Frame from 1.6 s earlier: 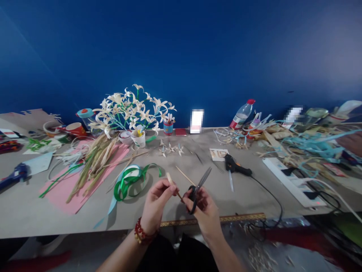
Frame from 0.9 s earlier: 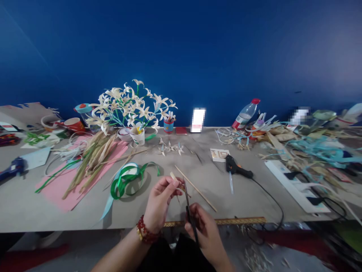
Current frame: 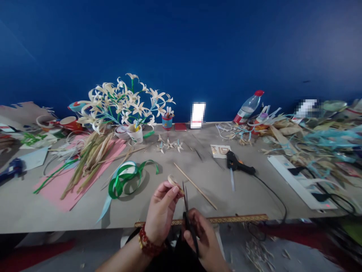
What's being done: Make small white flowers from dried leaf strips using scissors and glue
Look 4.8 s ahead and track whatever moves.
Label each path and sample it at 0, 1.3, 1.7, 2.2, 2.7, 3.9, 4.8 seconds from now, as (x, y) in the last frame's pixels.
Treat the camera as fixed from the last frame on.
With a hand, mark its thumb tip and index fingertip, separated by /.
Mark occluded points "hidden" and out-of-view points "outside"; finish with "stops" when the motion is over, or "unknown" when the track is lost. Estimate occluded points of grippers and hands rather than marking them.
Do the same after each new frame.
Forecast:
black-handled scissors: (188, 215) (187, 204) (188, 203) (186, 204) (185, 203) (208, 206) (184, 201)
pale dried leaf strip: (175, 184) (175, 184) (177, 184) (177, 187) (179, 187) (177, 189) (172, 167)
left hand: (177, 188)/(174, 188) (177, 187)/(180, 187) (169, 191)/(173, 202) (179, 187)/(179, 192) (180, 186)/(180, 193) (180, 195)/(183, 202) (175, 176)/(175, 186)
right hand: (183, 231)/(187, 229) (183, 217)/(180, 218) (183, 212)/(183, 215) (182, 216)/(183, 216) (177, 212)/(182, 214) (184, 203)/(191, 199) (181, 208)/(184, 209)

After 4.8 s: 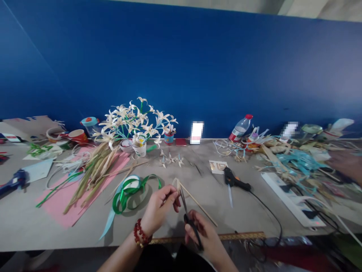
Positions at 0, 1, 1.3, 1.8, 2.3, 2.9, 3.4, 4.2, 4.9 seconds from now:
black-handled scissors: (187, 217) (183, 204) (183, 204) (183, 204) (184, 204) (185, 204) (186, 192) (186, 207) (186, 208)
pale dried leaf strip: (177, 183) (176, 173) (176, 171) (177, 172) (176, 172) (169, 181) (174, 184) (172, 177) (172, 177)
left hand: (180, 192)/(180, 201) (178, 182)/(176, 189) (177, 181)/(176, 189) (178, 182)/(177, 189) (178, 183)/(177, 190) (169, 184)/(169, 187) (177, 193)/(176, 193) (175, 184)/(175, 189) (174, 183)/(174, 188)
right hand: (185, 223)/(187, 225) (178, 209)/(185, 212) (177, 210)/(184, 213) (178, 208)/(184, 214) (180, 209)/(183, 217) (181, 206)/(187, 215) (176, 199)/(182, 194) (183, 214)/(187, 212) (181, 215)/(189, 216)

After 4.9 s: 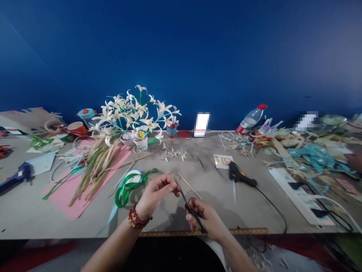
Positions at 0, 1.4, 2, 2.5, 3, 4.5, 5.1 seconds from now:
black-handled scissors: (188, 206) (208, 195) (193, 207) (193, 209) (199, 199) (207, 190) (200, 196)
pale dried leaf strip: (174, 176) (173, 178) (175, 178) (176, 178) (177, 180) (187, 192) (188, 189)
left hand: (177, 183)/(176, 187) (174, 183)/(175, 188) (180, 187)/(179, 194) (181, 189)/(180, 196) (179, 187)/(178, 195) (182, 193)/(189, 195) (190, 194)/(186, 197)
right hand: (183, 215)/(192, 214) (202, 199)/(211, 205) (186, 217)/(200, 215) (188, 220)/(202, 216) (193, 206)/(204, 212) (196, 204)/(195, 196) (187, 205)/(194, 199)

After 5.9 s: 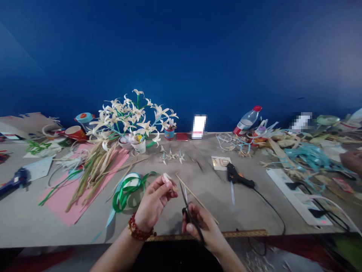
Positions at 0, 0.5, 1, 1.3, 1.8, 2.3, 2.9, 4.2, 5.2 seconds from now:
black-handled scissors: (187, 211) (186, 213) (187, 212) (187, 210) (196, 210) (196, 215) (195, 214) hidden (205, 191)
pale dried leaf strip: (167, 180) (165, 178) (169, 180) (169, 179) (176, 179) (182, 184) (181, 181) (182, 177) (175, 178)
left hand: (172, 182)/(170, 185) (170, 183)/(168, 187) (175, 186)/(174, 189) (176, 185)/(174, 189) (184, 187)/(186, 192) (189, 197)/(185, 206) (188, 197)/(184, 206) (184, 190)/(183, 198) (184, 195)/(181, 195)
right hand: (186, 225)/(186, 219) (185, 229)/(185, 223) (185, 227)/(187, 220) (183, 223)/(189, 220) (191, 219)/(199, 219) (192, 230)/(202, 224) (188, 228)/(203, 222) unknown

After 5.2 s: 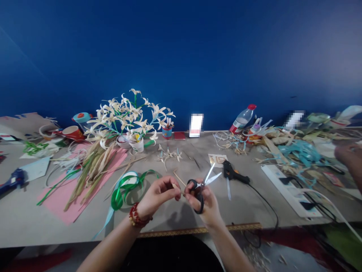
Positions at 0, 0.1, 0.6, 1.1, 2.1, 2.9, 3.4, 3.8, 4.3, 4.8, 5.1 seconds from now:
black-handled scissors: (201, 187) (204, 187) (190, 200) (189, 205) (191, 206) (192, 209) (192, 208) (192, 206) (201, 187) (202, 189) (203, 190)
pale dried leaf strip: (172, 175) (175, 178) (170, 173) (170, 172) (170, 171) (176, 182) (175, 181) (175, 181) (184, 194) (183, 196) (181, 193)
left hand: (181, 191)/(178, 191) (181, 189)/(179, 190) (176, 183)/(175, 186) (176, 183)/(176, 186) (177, 184)/(176, 187) (183, 194)/(182, 200) (183, 195)/(181, 200) (182, 194)/(179, 199) (183, 200)/(184, 204) (182, 195)/(180, 199) (183, 192)/(180, 194)
right hand: (187, 194)/(192, 187) (187, 193)/(192, 187) (186, 211)/(189, 207) (183, 217)/(192, 214) (183, 220)/(197, 216) (185, 224)/(197, 217) (185, 220)/(199, 216) (188, 218)/(198, 214) (186, 197)/(191, 185) unknown

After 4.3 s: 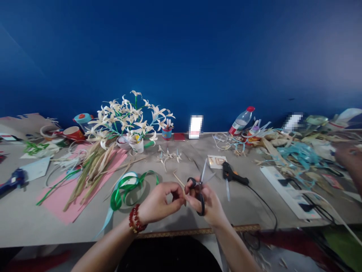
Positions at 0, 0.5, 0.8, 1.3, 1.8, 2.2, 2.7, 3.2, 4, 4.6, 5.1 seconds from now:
black-handled scissors: (199, 187) (200, 189) (201, 190) (193, 196) (187, 204) (187, 205) (189, 204) (188, 205) (189, 206) (201, 185) (199, 180)
pale dried leaf strip: (182, 194) (182, 196) (179, 193) (170, 179) (168, 176) (167, 176) (168, 176) (172, 184) (173, 183) (166, 178) (165, 187)
left hand: (182, 200)/(183, 204) (181, 195)/(178, 199) (181, 191)/(179, 194) (176, 185)/(174, 190) (174, 184)/(172, 187) (174, 184)/(171, 187) (175, 184)/(172, 188) (176, 189)/(176, 196) (177, 188)/(178, 197) (172, 186)/(170, 191) (164, 190)/(162, 193)

